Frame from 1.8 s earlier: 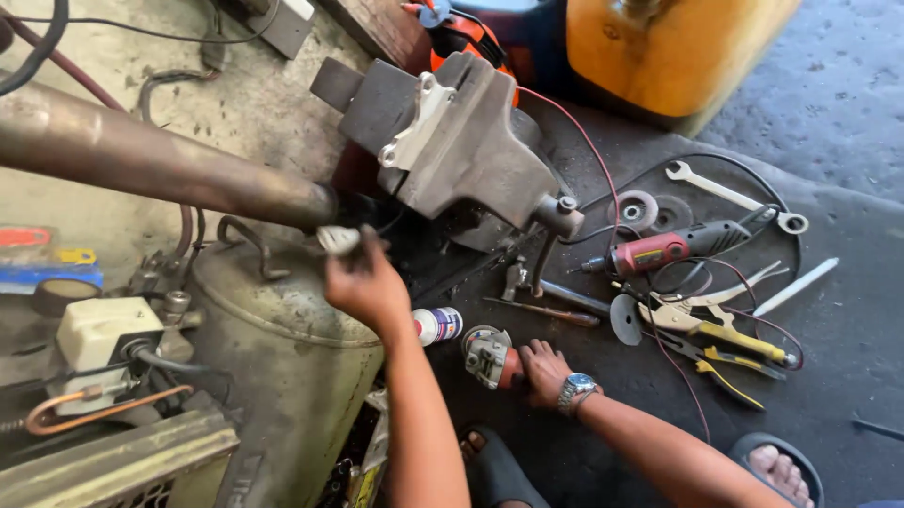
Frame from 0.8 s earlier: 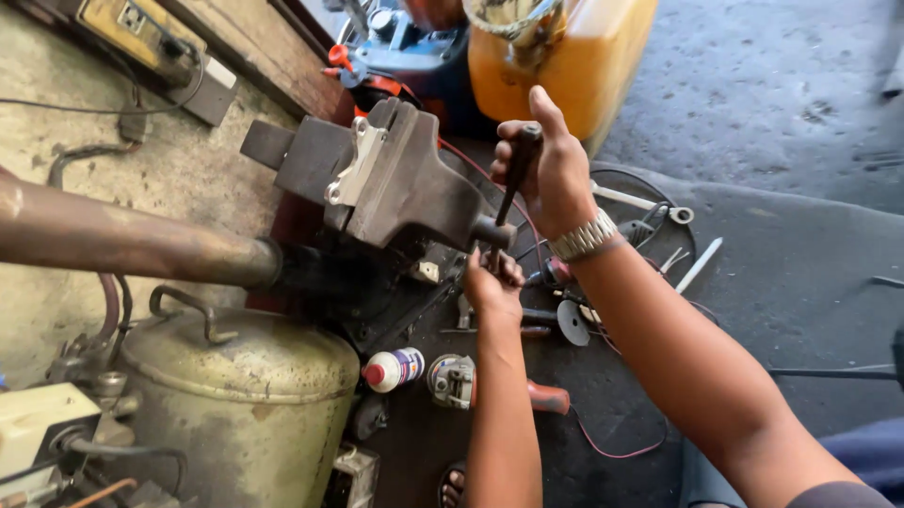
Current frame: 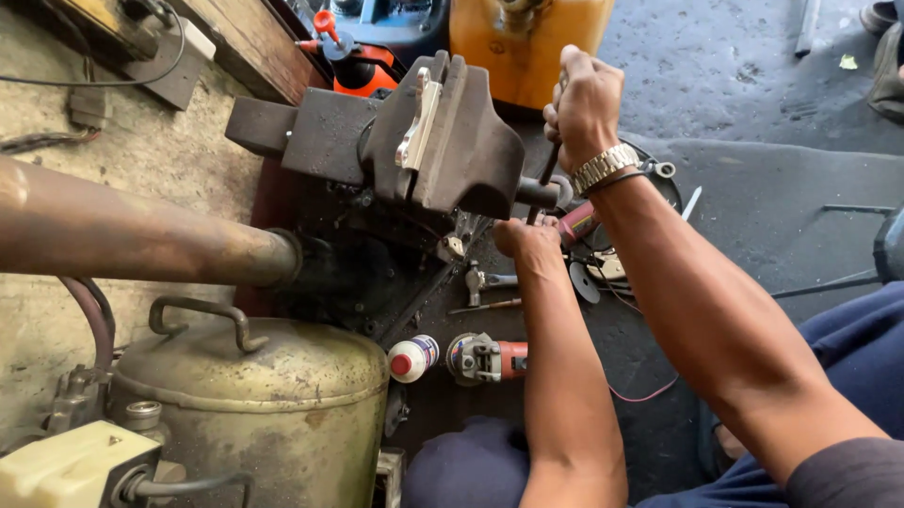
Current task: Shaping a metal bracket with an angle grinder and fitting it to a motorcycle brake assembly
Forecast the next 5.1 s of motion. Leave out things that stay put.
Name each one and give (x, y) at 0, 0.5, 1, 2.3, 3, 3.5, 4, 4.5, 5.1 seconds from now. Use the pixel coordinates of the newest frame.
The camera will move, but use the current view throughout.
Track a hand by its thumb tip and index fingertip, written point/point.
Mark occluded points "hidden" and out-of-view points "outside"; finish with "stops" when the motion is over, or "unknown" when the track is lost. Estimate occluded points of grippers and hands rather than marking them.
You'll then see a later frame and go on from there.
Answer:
silver metal bracket: (420, 121) (420, 121) (420, 121) (389, 103) hidden hidden hidden hidden hidden
left hand: (511, 228)/(515, 233) (540, 190)/(547, 190) (458, 275)/(460, 278) (370, 141)/(365, 156) unknown
right hand: (565, 61)/(575, 89) (502, 239)/(521, 246) (522, 245)/(518, 230) (511, 303)/(506, 300) unknown

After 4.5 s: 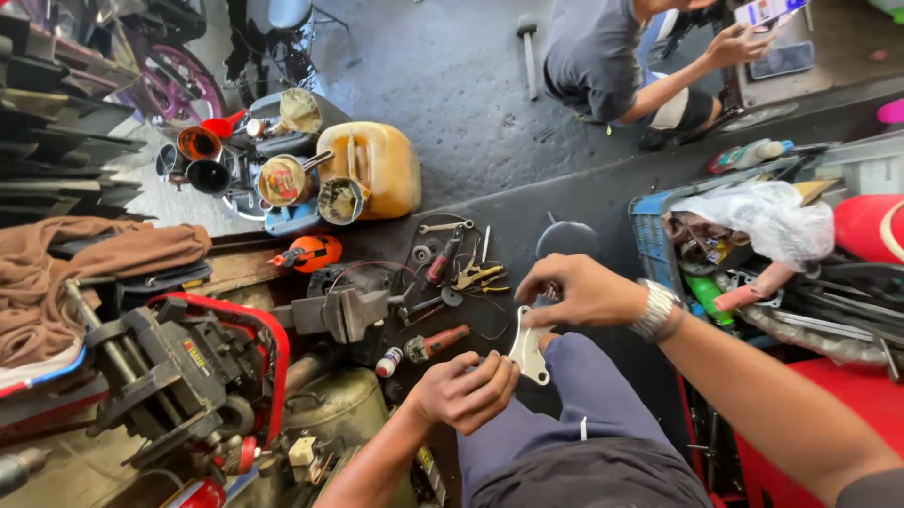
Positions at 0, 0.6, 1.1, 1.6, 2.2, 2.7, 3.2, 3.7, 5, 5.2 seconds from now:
silver metal bracket: (530, 347) (524, 312) (486, 94) outside outside outside outside outside outside outside
left hand: (510, 384)/(515, 373) (475, 333)/(487, 321) (394, 217)/(398, 230) (439, 258)/(442, 261) (357, 86)/(368, 104) (287, 10)/(293, 19) outside outside outside/(260, 7) (271, 5)/(271, 16)
right hand: (527, 323)/(522, 301) (537, 291)/(535, 293) (513, 101)/(509, 106) outside outside outside outside outside outside outside

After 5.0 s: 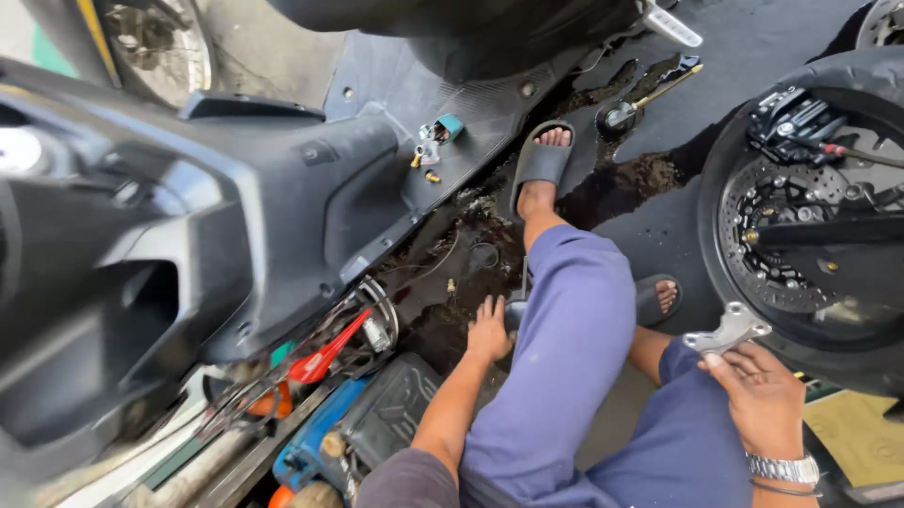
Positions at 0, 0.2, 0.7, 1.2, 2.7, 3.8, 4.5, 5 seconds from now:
silver metal bracket: (727, 330) (697, 285) (724, 283) (702, 348) (747, 228) (751, 233) stops
small round dark stool: (517, 313) (523, 316) (539, 324) (555, 331) stops
black brake caliper: (791, 124) (791, 124) (791, 124) (805, 125) (703, 184) stops
left hand: (517, 334)/(500, 301) (512, 314)/(507, 294) (720, 174)/(738, 145) (759, 181)/(835, 141) (698, 241)/(745, 206) (695, 234)/(734, 201) (697, 232)/(746, 196) (698, 237)/(757, 198)
right hand: (712, 360)/(725, 347) (684, 316)/(694, 304) (703, 300)/(708, 289) (678, 345)/(687, 339) (734, 245)/(729, 242) (739, 251)/(741, 245) stops

